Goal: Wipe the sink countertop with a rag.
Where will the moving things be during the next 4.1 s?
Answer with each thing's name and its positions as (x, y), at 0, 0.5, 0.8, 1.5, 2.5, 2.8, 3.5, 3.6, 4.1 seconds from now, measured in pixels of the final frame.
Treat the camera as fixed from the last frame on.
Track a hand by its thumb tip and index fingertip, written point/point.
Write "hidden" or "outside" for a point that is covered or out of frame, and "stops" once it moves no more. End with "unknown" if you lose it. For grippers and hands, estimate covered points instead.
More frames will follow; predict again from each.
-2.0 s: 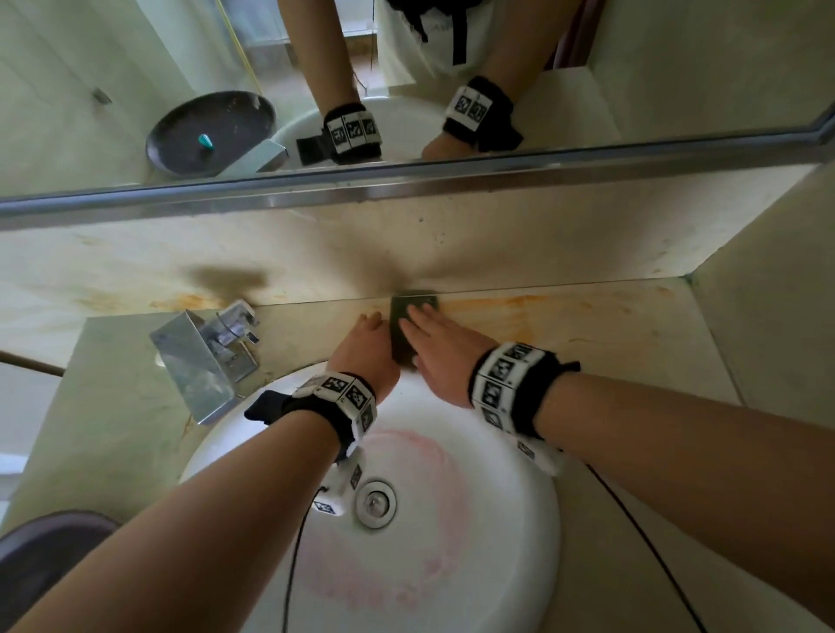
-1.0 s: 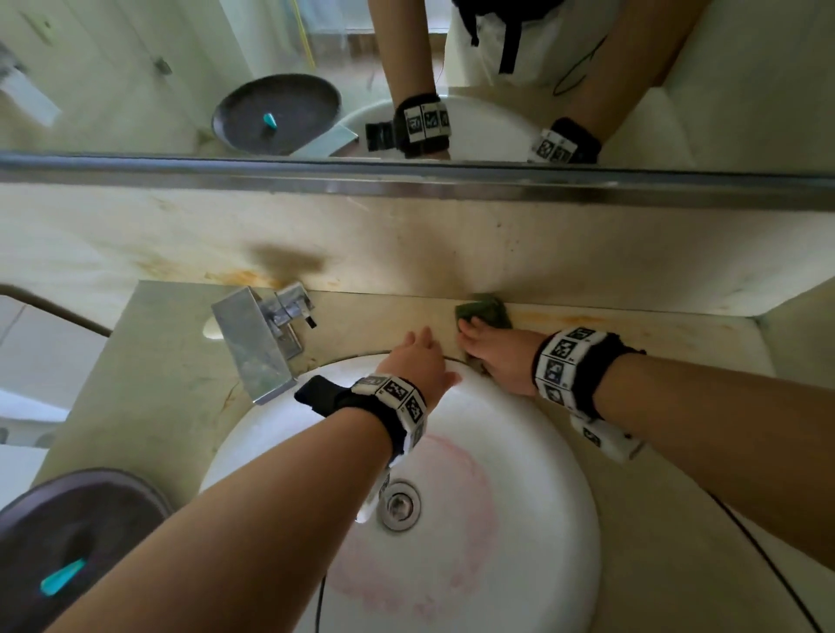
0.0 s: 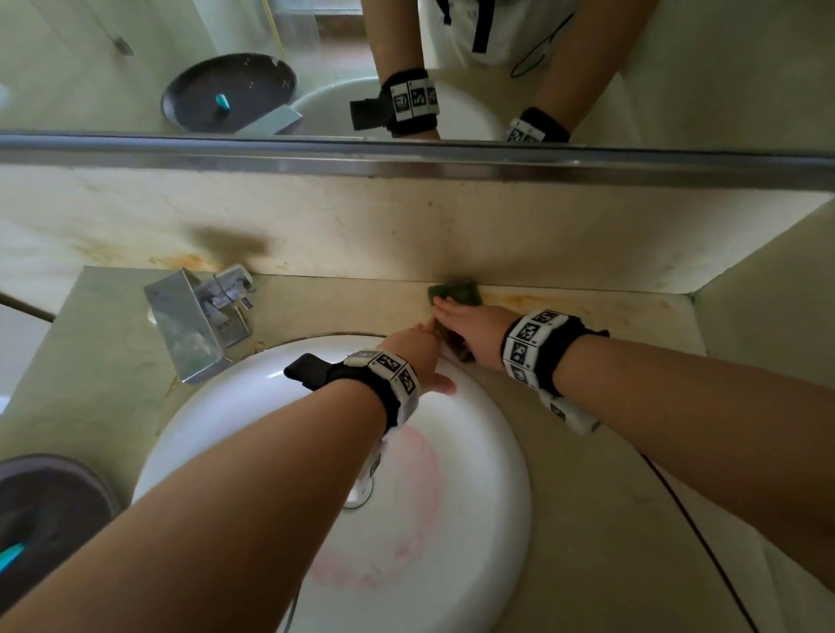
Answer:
dark green rag: (454, 308) (572, 309) (478, 318) (528, 368) (539, 334) (575, 310) (569, 331) (604, 317) (655, 312)
left hand: (457, 382)/(440, 325) (457, 383)/(444, 326) (456, 383)/(445, 327) (457, 384)/(444, 327) (517, 417)/(503, 320) stops
right hand: (469, 347)/(430, 297) (575, 342)/(546, 296) (490, 362)/(456, 313) (538, 410)/(498, 363) (537, 361)/(518, 316) (575, 329)/(557, 293) (569, 360)/(552, 313) (598, 340)/(585, 300) (626, 333)/(646, 297)

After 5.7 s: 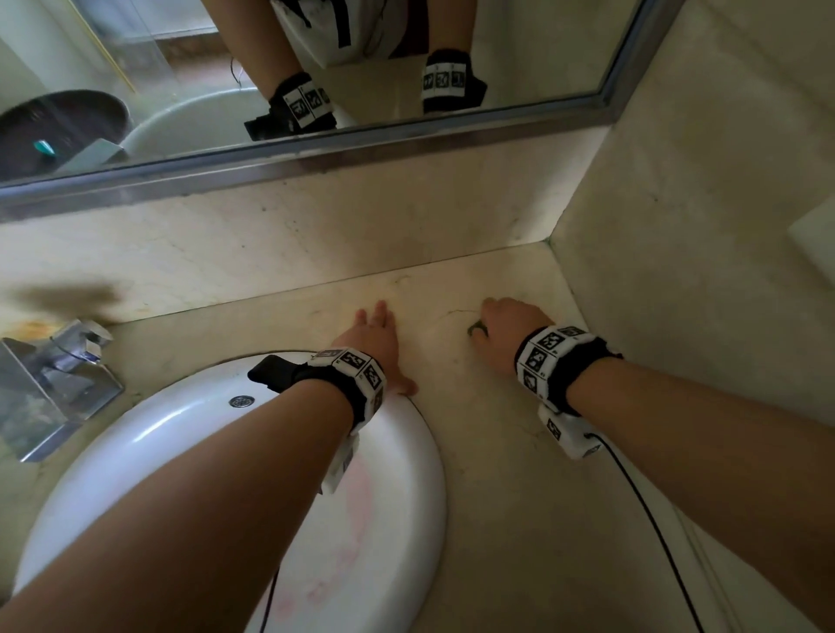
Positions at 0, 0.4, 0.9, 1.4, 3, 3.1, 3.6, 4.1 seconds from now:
dark green rag: (478, 330) (485, 316) (475, 357) (527, 297) (399, 351) (428, 380) (328, 302) (431, 417)
left hand: (413, 389)/(388, 306) (412, 390)/(387, 307) (415, 390)/(388, 306) (413, 388)/(389, 306) (381, 376)/(351, 341) (408, 398)/(363, 338) (413, 409)/(365, 319) (439, 449)/(411, 366)
right hand: (476, 328)/(490, 325) (493, 309)/(494, 305) (482, 362)/(479, 348) (533, 302)/(534, 286) (412, 349)/(412, 344) (437, 392)/(436, 386) (339, 304)/(339, 306) (435, 424)/(437, 418)

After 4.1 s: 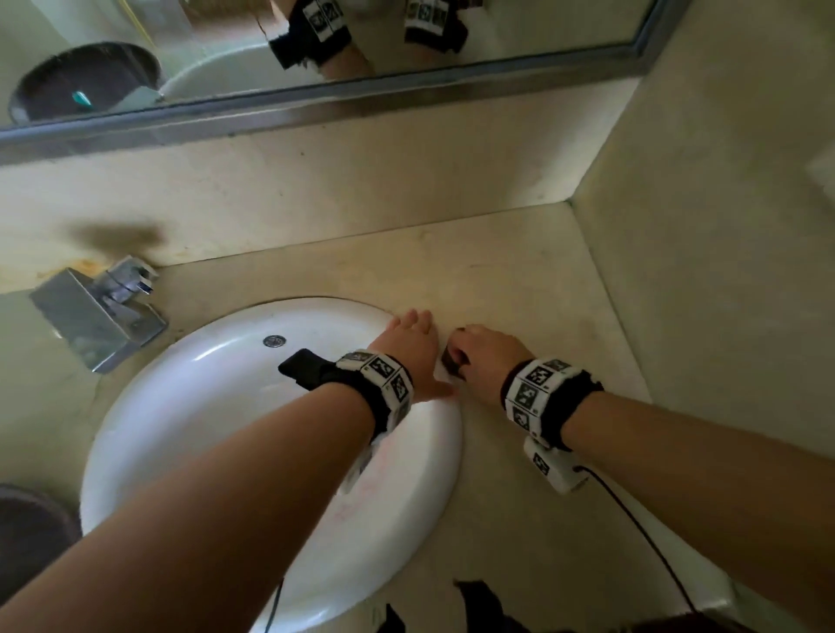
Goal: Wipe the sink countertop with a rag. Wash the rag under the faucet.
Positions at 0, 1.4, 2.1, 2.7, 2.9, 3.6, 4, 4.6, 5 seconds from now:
dark green rag: (451, 360) (564, 298) (491, 421) (622, 456) (544, 496) (410, 503) (231, 501) (149, 484) (132, 438)
left hand: (458, 388)/(433, 314) (487, 434)/(466, 340) (485, 459)/(475, 357) (523, 538)/(507, 435) (529, 562)/(509, 462) (406, 531)/(397, 451) (209, 488)/(197, 481) (115, 457)/(110, 449) (101, 430)/(94, 409)
right hand: (455, 365)/(456, 361) (572, 291)/(578, 292) (495, 427)/(497, 427) (639, 466)/(640, 444) (555, 507)/(558, 479) (420, 486)/(417, 464) (242, 478)/(232, 457) (180, 480)/(175, 454) (155, 408)/(164, 402)

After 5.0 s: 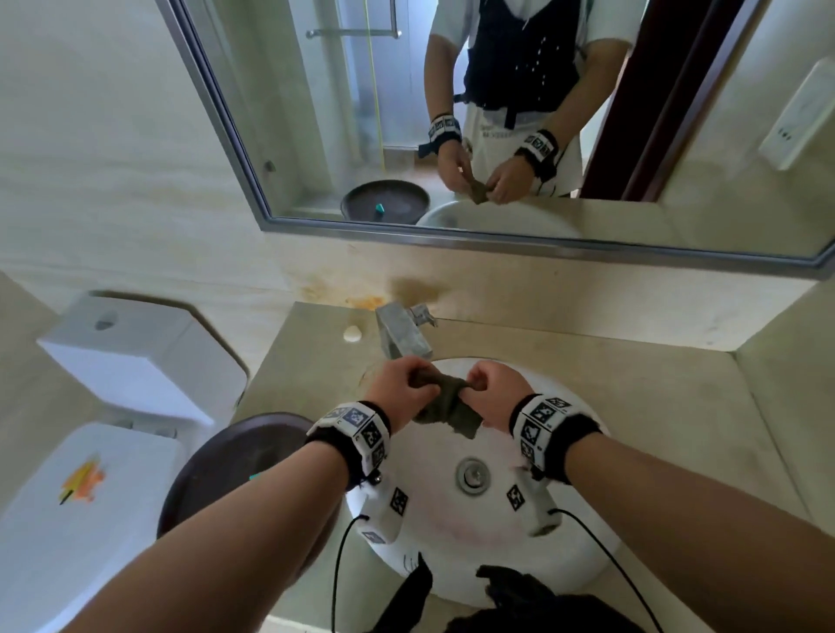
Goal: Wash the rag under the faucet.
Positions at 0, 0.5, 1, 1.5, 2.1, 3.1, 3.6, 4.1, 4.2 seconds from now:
dark green rag: (449, 402) (448, 412) (430, 388) (428, 386) (426, 380) (433, 394) (437, 385) (423, 391) (424, 395)
left hand: (442, 390)/(443, 377) (445, 401)/(446, 389) (428, 391)/(423, 367) (426, 386)/(421, 361) (416, 394)/(418, 369) (432, 374)/(432, 379) (410, 407)/(407, 402) (409, 377)/(403, 373) (413, 376)/(402, 373)
right hand: (460, 391)/(468, 388) (451, 355)/(450, 361) (428, 324)/(431, 331) (436, 317)/(439, 330) (431, 389)/(433, 368) (430, 381)/(439, 381) (448, 356)/(449, 362) (430, 387)/(429, 374) (428, 381)/(429, 380)

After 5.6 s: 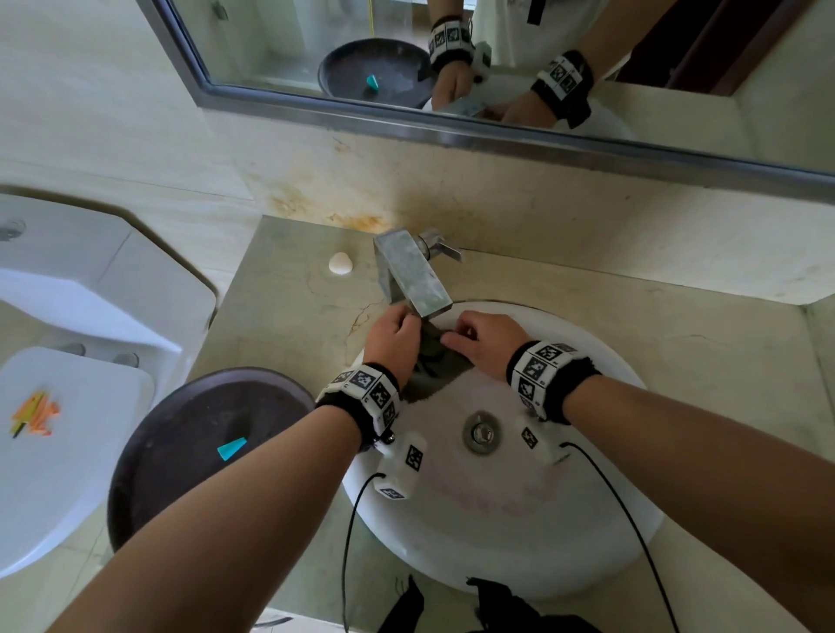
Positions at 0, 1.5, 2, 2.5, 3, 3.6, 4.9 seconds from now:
dark green rag: (433, 362) (430, 353) (446, 328) (436, 345) (446, 342) (442, 351) (442, 339)
left hand: (411, 315)/(425, 324) (414, 324)/(431, 321) (459, 355)/(454, 337) (424, 324)/(428, 312) (432, 318)/(424, 296) (434, 332)/(442, 311) (420, 340)/(439, 310)
right hand: (443, 332)/(459, 341) (456, 336)/(456, 322) (447, 325)/(449, 309) (446, 334)/(442, 339) (455, 344)/(449, 330) (440, 354)/(440, 331) (448, 313)/(443, 329)

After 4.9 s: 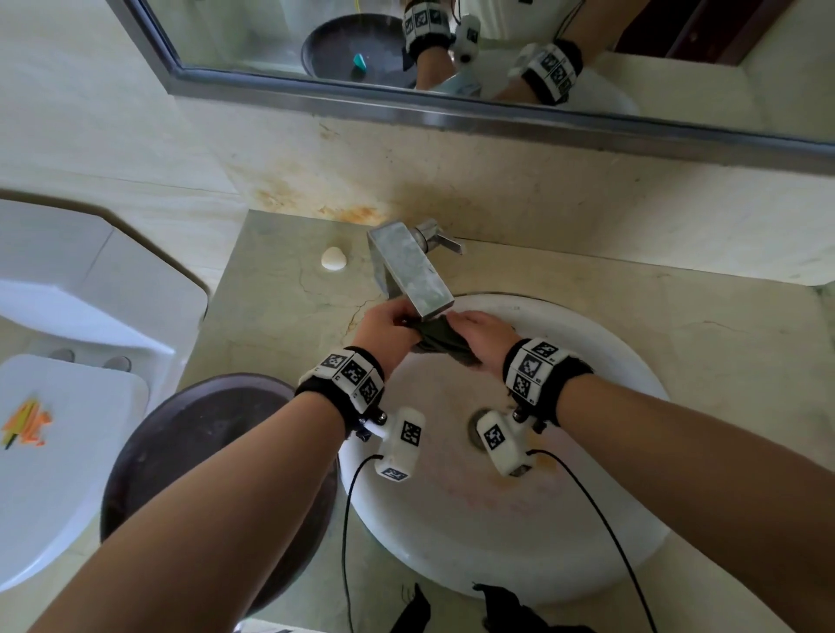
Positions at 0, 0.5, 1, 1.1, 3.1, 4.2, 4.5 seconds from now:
left hand: (417, 340)/(437, 309) (436, 332)/(444, 314) (431, 316)/(434, 297) (435, 312)/(435, 296) (447, 345)/(451, 329) (440, 343)/(441, 352) (444, 330)/(438, 334)
right hand: (446, 311)/(441, 327) (450, 349)/(444, 334) (461, 243)/(451, 239) (462, 240)/(452, 241) (433, 340)/(429, 322) (459, 310)/(457, 327) (460, 329)/(461, 328)

